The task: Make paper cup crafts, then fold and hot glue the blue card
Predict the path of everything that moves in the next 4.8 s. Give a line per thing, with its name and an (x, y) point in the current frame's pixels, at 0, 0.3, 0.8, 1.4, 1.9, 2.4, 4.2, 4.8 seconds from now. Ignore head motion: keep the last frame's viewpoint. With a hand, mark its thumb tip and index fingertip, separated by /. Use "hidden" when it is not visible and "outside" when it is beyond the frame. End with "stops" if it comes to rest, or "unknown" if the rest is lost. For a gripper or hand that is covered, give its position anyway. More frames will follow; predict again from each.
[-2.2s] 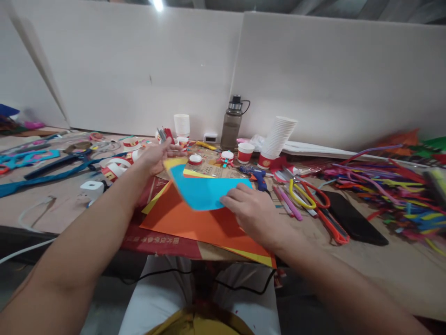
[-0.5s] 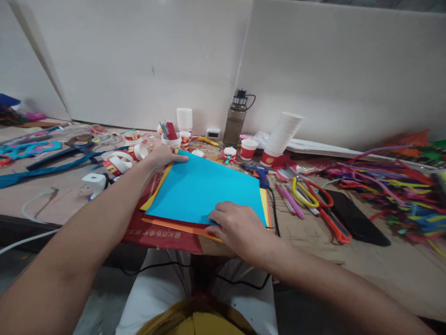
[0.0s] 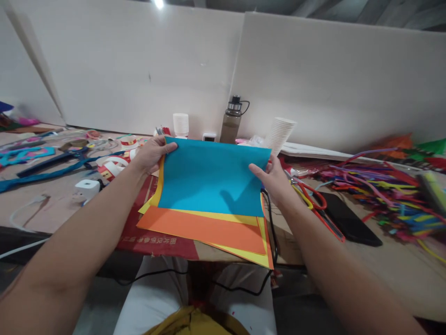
blue card sheet: (213, 178) (213, 177) (218, 182) (218, 182) (217, 181) (209, 193) (208, 192) (207, 187)
yellow card sheet: (160, 177) hidden hidden hidden hidden hidden (201, 206) (205, 203)
left hand: (177, 146)/(178, 144) (173, 138)/(175, 138) (188, 152)/(188, 150) (187, 152)/(188, 148) (188, 151)/(188, 148) (188, 163)/(188, 160) (188, 182)/(189, 162) (191, 182)/(189, 186)
right hand: (252, 166)/(262, 151) (257, 163)/(255, 161) (259, 165)/(261, 158) (259, 166)/(262, 156) (260, 164)/(261, 157) (247, 175)/(251, 165) (233, 212)/(237, 222) (231, 206)/(238, 208)

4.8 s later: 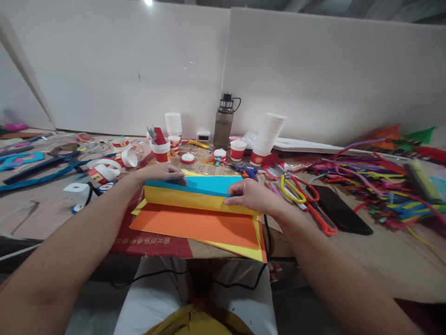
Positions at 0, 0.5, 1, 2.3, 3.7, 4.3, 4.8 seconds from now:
blue card sheet: (201, 185) (202, 196) (202, 206) (200, 203) (213, 183) (205, 195) (205, 172)
yellow card sheet: (199, 201) (155, 216) stops
left hand: (184, 180)/(183, 184) (185, 185)/(186, 185) (186, 187)/(189, 185) (191, 186)/(188, 181) (194, 161)/(195, 166) (189, 178)/(186, 178) (184, 161)/(188, 163)
right hand: (224, 203)/(232, 204) (225, 205)/(231, 212) (224, 217)/(221, 215) (219, 224)/(216, 215) (234, 178)/(231, 180) (227, 193)/(233, 197) (235, 170)/(235, 179)

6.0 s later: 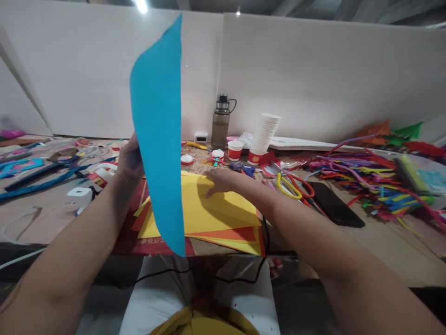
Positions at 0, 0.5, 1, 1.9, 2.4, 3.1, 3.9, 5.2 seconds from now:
blue card sheet: hidden (176, 148) (196, 160) (202, 171) (201, 168) (197, 188) (203, 199) (206, 199)
yellow card sheet: (201, 205) (216, 194) (238, 179) hidden hidden hidden hidden hidden

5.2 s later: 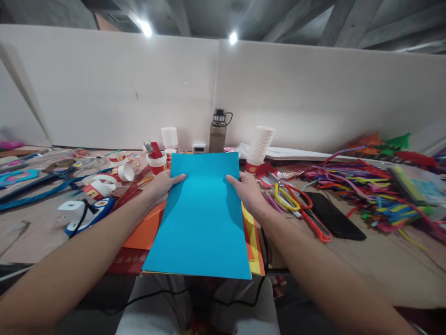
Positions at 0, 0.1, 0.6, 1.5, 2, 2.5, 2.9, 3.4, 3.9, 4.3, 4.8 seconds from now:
blue card sheet: (202, 211) (199, 213) (191, 218) (190, 219) (190, 219) (190, 219) (190, 218) (188, 218) (196, 202) (199, 206) (198, 207)
left hand: (187, 175)/(188, 171) (187, 177)/(187, 174) (186, 185)/(184, 177) (183, 182)/(182, 180) (185, 177)/(186, 171) (185, 178)/(186, 172) (183, 182)/(183, 180) (178, 181)/(180, 179) (175, 167)/(179, 161) (179, 169)/(181, 163) (180, 170)/(182, 163)
right hand: (226, 176)/(225, 179) (223, 179)/(223, 180) (210, 197)/(211, 178) (200, 219)/(199, 198) (199, 220)/(199, 197) unknown

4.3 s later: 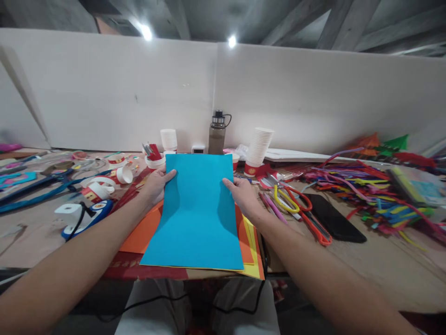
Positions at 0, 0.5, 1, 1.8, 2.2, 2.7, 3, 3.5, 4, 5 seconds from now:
blue card sheet: (197, 208) (197, 209) (198, 210) (198, 213) (201, 212) (194, 219) (192, 222) (193, 225) (193, 225) (192, 219)
left hand: (177, 171)/(180, 165) (178, 172)/(181, 165) (179, 173)/(182, 166) (180, 174)/(183, 167) (181, 174)/(183, 168) (181, 182)/(182, 179) (182, 186)/(182, 181) (182, 189)/(184, 171) (190, 201)/(195, 200) (189, 202)/(194, 200)

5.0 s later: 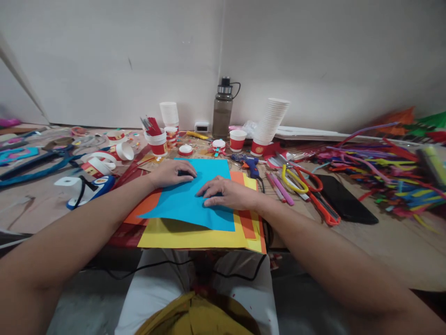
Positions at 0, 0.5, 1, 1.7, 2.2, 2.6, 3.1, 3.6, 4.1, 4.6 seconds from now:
blue card sheet: (195, 195) (195, 169) (200, 160) (206, 152) (206, 155) (205, 154) (205, 154) (205, 154) (206, 151) (203, 149)
blue hot glue gun: (249, 163) (249, 163) (249, 163) (249, 163) (251, 160) (251, 156) (268, 147) (291, 136) (227, 162) (208, 163)
right hand: (205, 207)/(202, 207) (210, 173)/(223, 182) (212, 161)/(208, 161) (254, 143)/(252, 147) (245, 169)/(250, 167) (249, 165)/(250, 164) (264, 161)/(267, 160) (277, 162)/(289, 146) (227, 179)/(225, 172) (212, 176)/(212, 168)

